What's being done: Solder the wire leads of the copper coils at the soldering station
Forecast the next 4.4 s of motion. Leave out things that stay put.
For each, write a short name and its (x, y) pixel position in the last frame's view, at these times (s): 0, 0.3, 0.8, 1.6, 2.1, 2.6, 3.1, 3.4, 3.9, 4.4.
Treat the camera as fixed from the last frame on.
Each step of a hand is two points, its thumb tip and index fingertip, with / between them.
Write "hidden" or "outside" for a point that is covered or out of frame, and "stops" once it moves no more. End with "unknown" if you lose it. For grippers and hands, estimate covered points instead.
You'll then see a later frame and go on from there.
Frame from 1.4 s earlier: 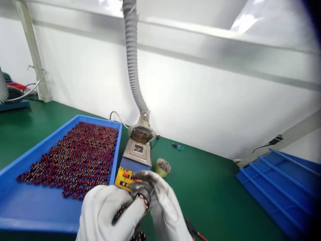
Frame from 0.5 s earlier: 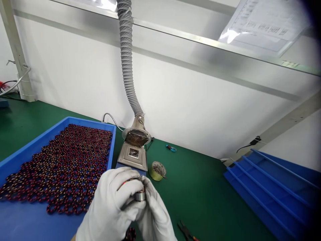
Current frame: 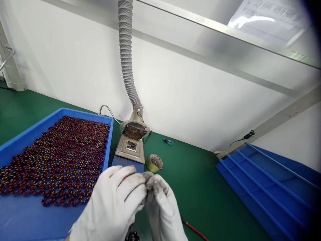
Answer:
copper coil with metal ring core: (146, 190) (141, 191) (136, 190) (138, 186) (138, 185) (135, 185) (129, 190) (131, 191) (130, 194) (133, 188)
left hand: (141, 193)/(145, 186) (131, 186)/(140, 176) (127, 184)/(134, 188) (129, 187)/(137, 186) (132, 193)/(141, 177) (127, 189)/(134, 172) (118, 175)/(121, 176) (124, 189)/(132, 189) (135, 180)/(138, 176) (130, 177)/(130, 172)
right hand: (152, 184)/(150, 188) (133, 188)/(136, 173) (139, 191)/(134, 175) (137, 191)/(137, 184) (146, 185)/(143, 180) (143, 189)/(139, 183) (136, 190)/(130, 177) (138, 193)/(131, 177) (129, 195)/(130, 193) (131, 195)/(137, 192)

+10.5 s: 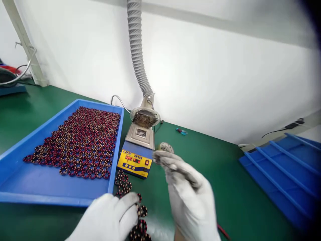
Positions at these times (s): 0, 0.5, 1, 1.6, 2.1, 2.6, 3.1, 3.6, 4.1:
copper coil with metal ring core: hidden (158, 165) (148, 164) (147, 162) (144, 159) (144, 161) (140, 164) (142, 163) (139, 162)
left hand: (125, 212)/(134, 210) (148, 169)/(146, 140) (142, 162)/(151, 156) (140, 159)/(148, 151) (140, 160)/(144, 159) (146, 164)/(150, 155) (140, 162)/(145, 159) (136, 160)/(141, 158) (141, 149)/(145, 150)
right hand: (173, 176)/(167, 164) (164, 165)/(159, 157) (149, 166)/(152, 162) (145, 160)/(145, 149) (149, 162)/(146, 151) (153, 161)/(149, 155) (145, 162)/(142, 151) (149, 162)/(144, 152) (138, 168)/(140, 165)

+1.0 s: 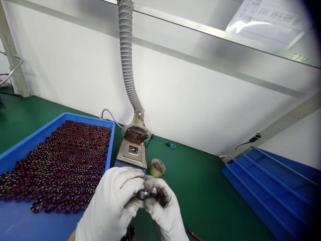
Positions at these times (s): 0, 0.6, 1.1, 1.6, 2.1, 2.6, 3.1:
copper coil with metal ring core: (143, 194) (141, 191) (138, 188) (138, 191) (134, 195) (136, 193) (132, 191)
left hand: (136, 192)/(145, 184) (134, 188)/(141, 177) (134, 191)/(138, 188) (140, 194)/(145, 182) (133, 191)/(139, 188) (130, 190)/(135, 188) (134, 175)/(138, 176)
right hand: (144, 197)/(147, 191) (139, 188)/(138, 173) (143, 192)/(140, 176) (147, 190)/(143, 182) (139, 192)/(135, 177) (143, 191)/(137, 177) (131, 197)/(135, 197)

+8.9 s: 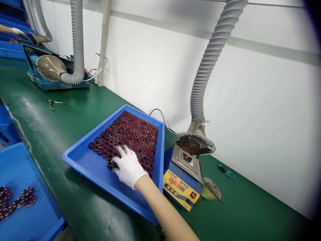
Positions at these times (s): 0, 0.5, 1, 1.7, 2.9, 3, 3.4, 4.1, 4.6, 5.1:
copper coil with metal ring core: hidden hidden (257, 236) (259, 225) (229, 209) (224, 207) (232, 208) (238, 207) (233, 213) (244, 217)
right hand: (116, 168)/(115, 160) outside (275, 223)/(249, 210) (275, 235)/(252, 219) (223, 205)/(211, 191) (236, 211)/(216, 192) (245, 216)/(222, 193) (257, 214)/(243, 205) (248, 218)/(231, 198) (263, 227)/(235, 197)

